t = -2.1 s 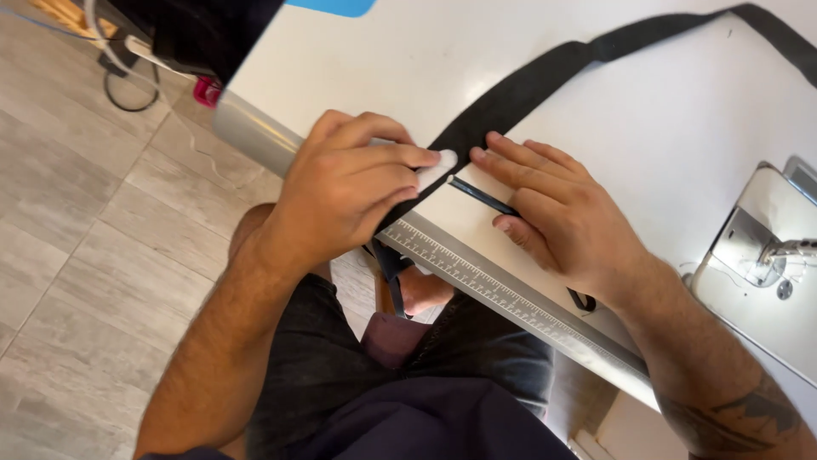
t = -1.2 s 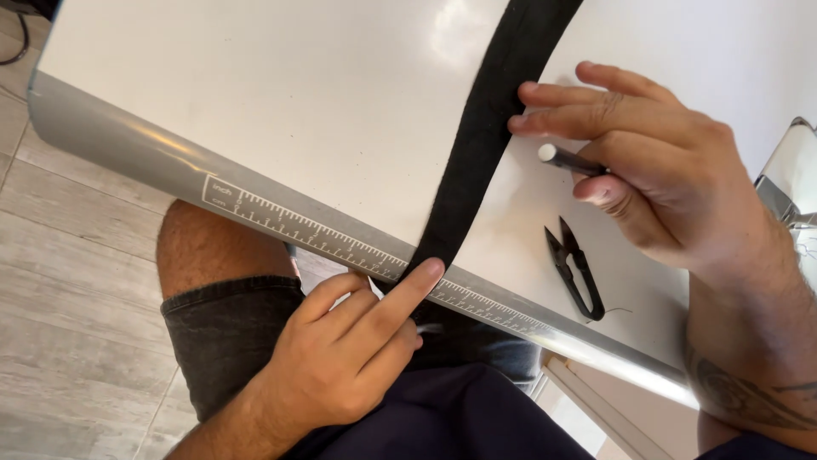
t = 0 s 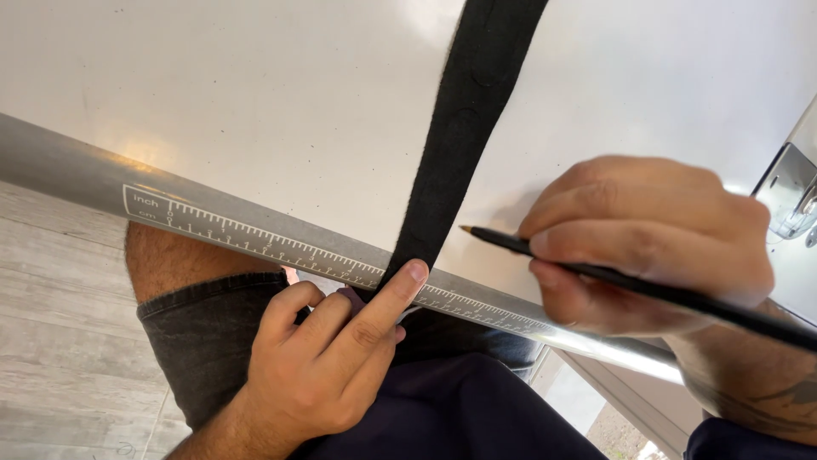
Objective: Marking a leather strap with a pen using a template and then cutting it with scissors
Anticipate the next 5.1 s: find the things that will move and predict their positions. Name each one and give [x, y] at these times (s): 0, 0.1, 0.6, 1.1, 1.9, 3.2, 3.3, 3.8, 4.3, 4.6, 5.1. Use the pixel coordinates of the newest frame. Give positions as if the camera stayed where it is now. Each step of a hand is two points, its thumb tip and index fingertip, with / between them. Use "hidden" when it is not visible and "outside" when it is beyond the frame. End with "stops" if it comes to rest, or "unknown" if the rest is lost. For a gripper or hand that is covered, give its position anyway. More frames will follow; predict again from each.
black leather strap with marked outline: [470, 109] [468, 110] [466, 115] [469, 116] [485, 62] [517, 18] [509, 5] outside hidden outside outside
black pen: [645, 287] [631, 304] [588, 299] [609, 277] [676, 38] [733, 52] stops
small white template: hidden hidden hidden hidden [403, 329] [638, 198] stops
black thread snips: [574, 276] [574, 276] [574, 276] [574, 276] [574, 276] [540, 253] [543, 269] [627, 287] [636, 246] outside outside
left hand: [399, 325]/[364, 353] [399, 327]/[365, 351] [398, 324]/[365, 350] [397, 321]/[365, 347] [378, 338]/[369, 357] [478, 61]/outside [479, 49]/outside [501, 18]/outside unknown
right hand: [522, 254]/[534, 245] [511, 281]/[522, 260] [486, 287]/[495, 265] [495, 260]/[513, 240] [645, 101]/[701, 68] [514, 263]/[535, 226] [527, 265]/[538, 245] [605, 268]/[599, 247] [621, 246]/[607, 217] outside/[504, 454] outside

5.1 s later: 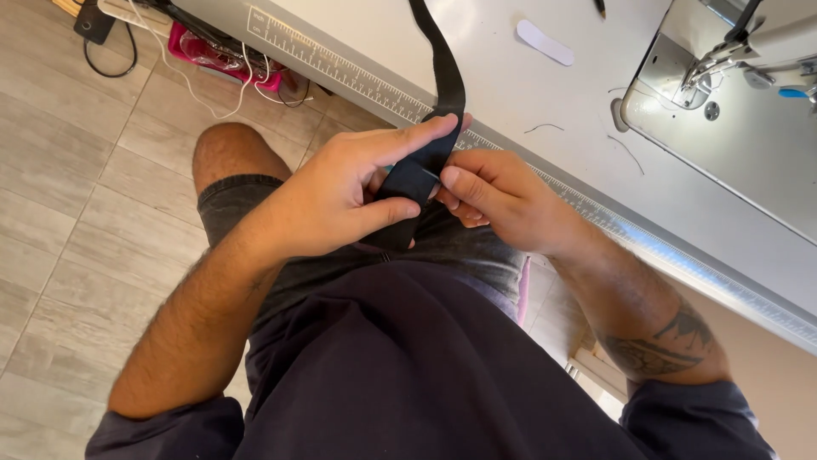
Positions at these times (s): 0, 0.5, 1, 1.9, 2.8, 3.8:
black leather strap with marked outline: [406, 198] [408, 208] [416, 217] [363, 143] [434, 34] [431, 3]
black thread snips: [434, 179] [428, 183] [426, 180] hidden [505, 42] [419, 84]
left hand: [418, 208]/[452, 119] [423, 219]/[464, 134] [431, 225]/[474, 142] [373, 117]/[342, 14] [395, 100]/[403, 114] [408, 87]/[410, 118]

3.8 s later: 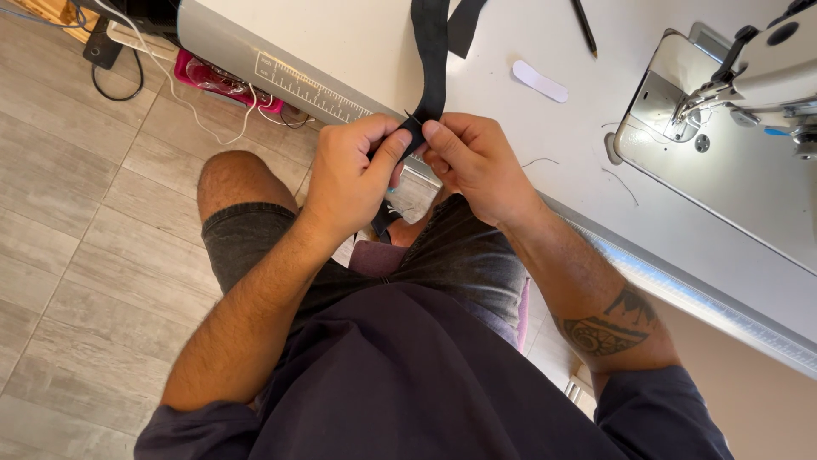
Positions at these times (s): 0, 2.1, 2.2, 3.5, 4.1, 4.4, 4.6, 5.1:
black leather strap with marked outline: [430, 45] [392, 62] [392, 62] outside outside outside outside outside
black thread snips: [419, 125] [617, 183] [614, 141] hidden hidden hidden hidden hidden
right hand: [431, 124]/[423, 153] [584, 175]/[608, 149] [600, 151]/[621, 117] outside outside outside outside outside

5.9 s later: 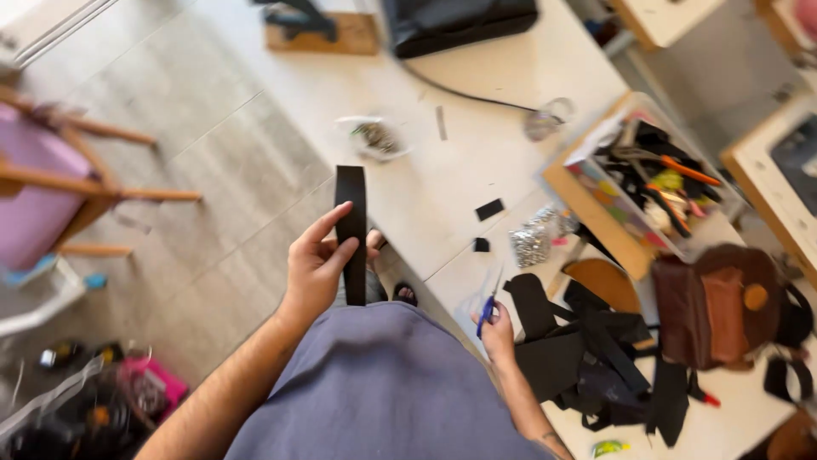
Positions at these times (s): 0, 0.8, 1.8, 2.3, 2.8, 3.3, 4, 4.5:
black leather strap with marked outline: [352, 233] [219, 318] outside outside outside outside outside outside
blue-handled scissors: [490, 304] [209, 276] outside outside outside outside outside outside
wooden chair with purple seat: [45, 185] [45, 185] [17, 170] [62, 149] outside [20, 227] stops
left hand: [352, 243]/[348, 205] [179, 359]/[151, 321] outside outside outside outside outside outside
right hand: [475, 315]/[491, 302] [207, 320]/[199, 276] outside [11, 93]/[19, 66] outside outside outside outside

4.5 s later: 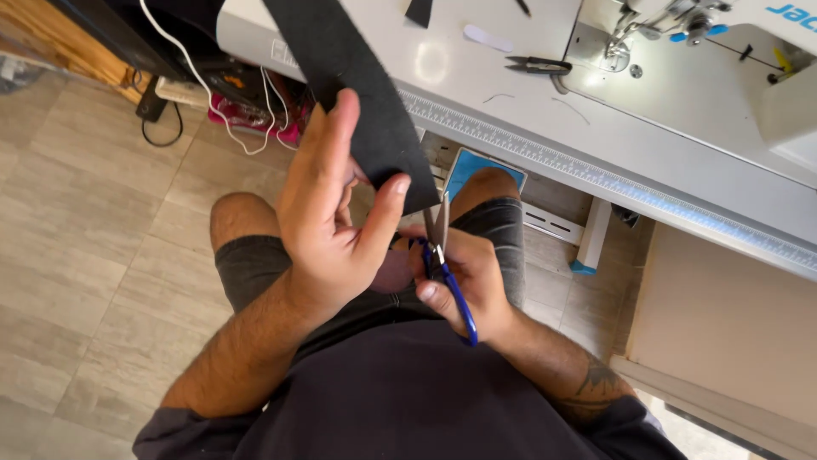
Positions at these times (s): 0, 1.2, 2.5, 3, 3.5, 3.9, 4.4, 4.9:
black leather strap with marked outline: [357, 89] [384, 159] [381, 173] [385, 175] [387, 181] stops
left hand: [400, 174]/[343, 110] [398, 186]/[348, 131] [370, 174]/[344, 135] [383, 177]/[356, 139] [387, 188]/[363, 145] [385, 189]/[362, 148] stops
right hand: [426, 290]/[402, 233] [408, 275]/[397, 250] [405, 268]/[397, 263] [406, 276]/[408, 278] [405, 269]/[421, 278] [404, 266]/[414, 278] [401, 261]/[427, 275] [402, 266]/[416, 275]

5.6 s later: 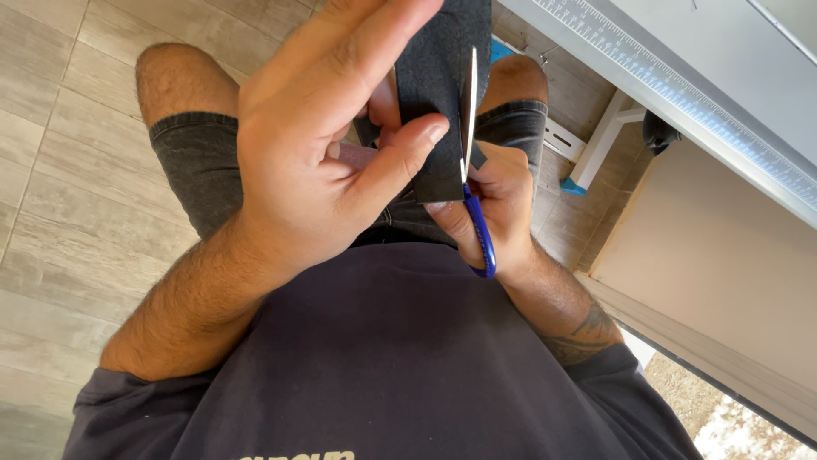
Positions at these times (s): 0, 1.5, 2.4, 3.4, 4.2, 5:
black leather strap with marked outline: [440, 77] [440, 75] [446, 79] [434, 87] [445, 102] [458, 123]
blue-handled scissors: [467, 185] [463, 188] [466, 191] [460, 192] [467, 191] [472, 211]
left hand: [441, 106]/[429, 0] [439, 80]/outside [444, 95]/[434, 1] [434, 96]/[435, 11] [447, 122]/[457, 37] [422, 172]/[470, 94]
right hand: [430, 194]/[447, 200] [429, 206]/[427, 200] [433, 180]/[470, 215] [435, 210]/[454, 213] [441, 199]/[460, 210] [443, 220]/[433, 209]

